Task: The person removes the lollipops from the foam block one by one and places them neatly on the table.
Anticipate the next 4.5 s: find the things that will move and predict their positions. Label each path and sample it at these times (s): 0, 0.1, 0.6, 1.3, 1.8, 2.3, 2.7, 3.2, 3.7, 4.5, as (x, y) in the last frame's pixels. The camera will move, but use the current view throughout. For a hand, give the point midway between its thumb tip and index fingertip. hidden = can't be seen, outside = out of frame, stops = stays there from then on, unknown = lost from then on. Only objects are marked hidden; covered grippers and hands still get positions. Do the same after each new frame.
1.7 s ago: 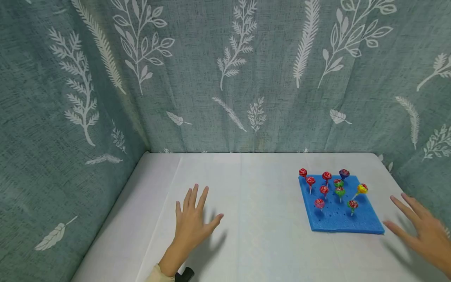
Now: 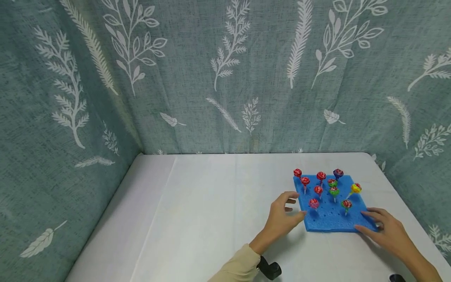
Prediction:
pink lollipop: (314, 204) (314, 204) (314, 204) (322, 203) (314, 193) (302, 186) (297, 180) (290, 175) (287, 173) (282, 175)
left hand: (296, 202) (299, 201) (310, 203) (318, 202) (311, 192) (299, 183) (294, 177) (287, 172) (284, 170) (278, 170)

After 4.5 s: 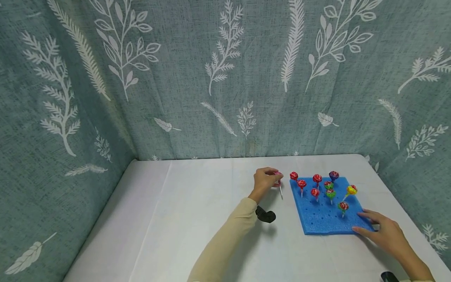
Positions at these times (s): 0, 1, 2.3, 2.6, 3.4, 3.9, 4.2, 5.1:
left hand: (274, 173) (273, 178) (271, 173) (272, 170) (284, 169) (291, 176) (291, 176) (289, 166)

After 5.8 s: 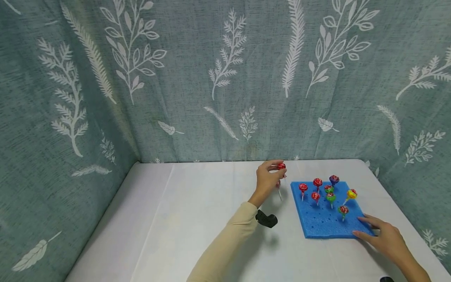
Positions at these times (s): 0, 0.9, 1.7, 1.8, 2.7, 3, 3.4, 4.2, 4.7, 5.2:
red lollipop: (281, 168) (273, 169) (269, 172) (269, 173) (266, 177) (265, 179) (265, 180) (265, 182) stops
left hand: (279, 165) (270, 166) (266, 170) (265, 170) (262, 174) (262, 176) (262, 178) (261, 180) (262, 180) (262, 176)

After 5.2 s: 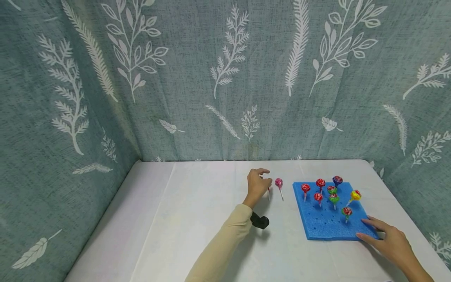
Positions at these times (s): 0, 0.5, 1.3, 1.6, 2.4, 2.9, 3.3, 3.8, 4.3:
red lollipop: (306, 189) (306, 189) (306, 189) (306, 189) (306, 189) (305, 189) (305, 190) (303, 184) (296, 179)
left hand: (264, 176) (274, 174) (291, 176) (297, 179) (301, 186) (302, 188) (301, 188) (300, 182) (293, 177)

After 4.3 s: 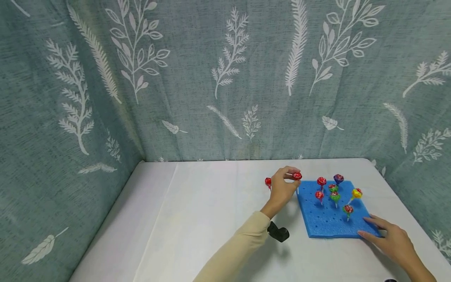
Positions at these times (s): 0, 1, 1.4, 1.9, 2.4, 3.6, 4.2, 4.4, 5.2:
red lollipop: (297, 177) (282, 172) (276, 171) (270, 171) (265, 172) (260, 175) (258, 178) stops
left hand: (294, 176) (278, 170) (273, 169) (267, 169) (262, 169) (257, 173) (255, 177) stops

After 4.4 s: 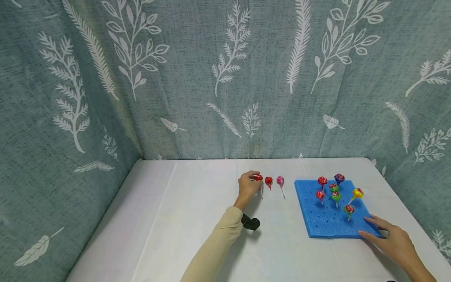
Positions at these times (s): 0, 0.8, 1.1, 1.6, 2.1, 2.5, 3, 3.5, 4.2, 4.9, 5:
left hand: (255, 177) (253, 178) (253, 178) (253, 177) (257, 175) (268, 176) (282, 178) (295, 182) (310, 190) (317, 195) (319, 194)

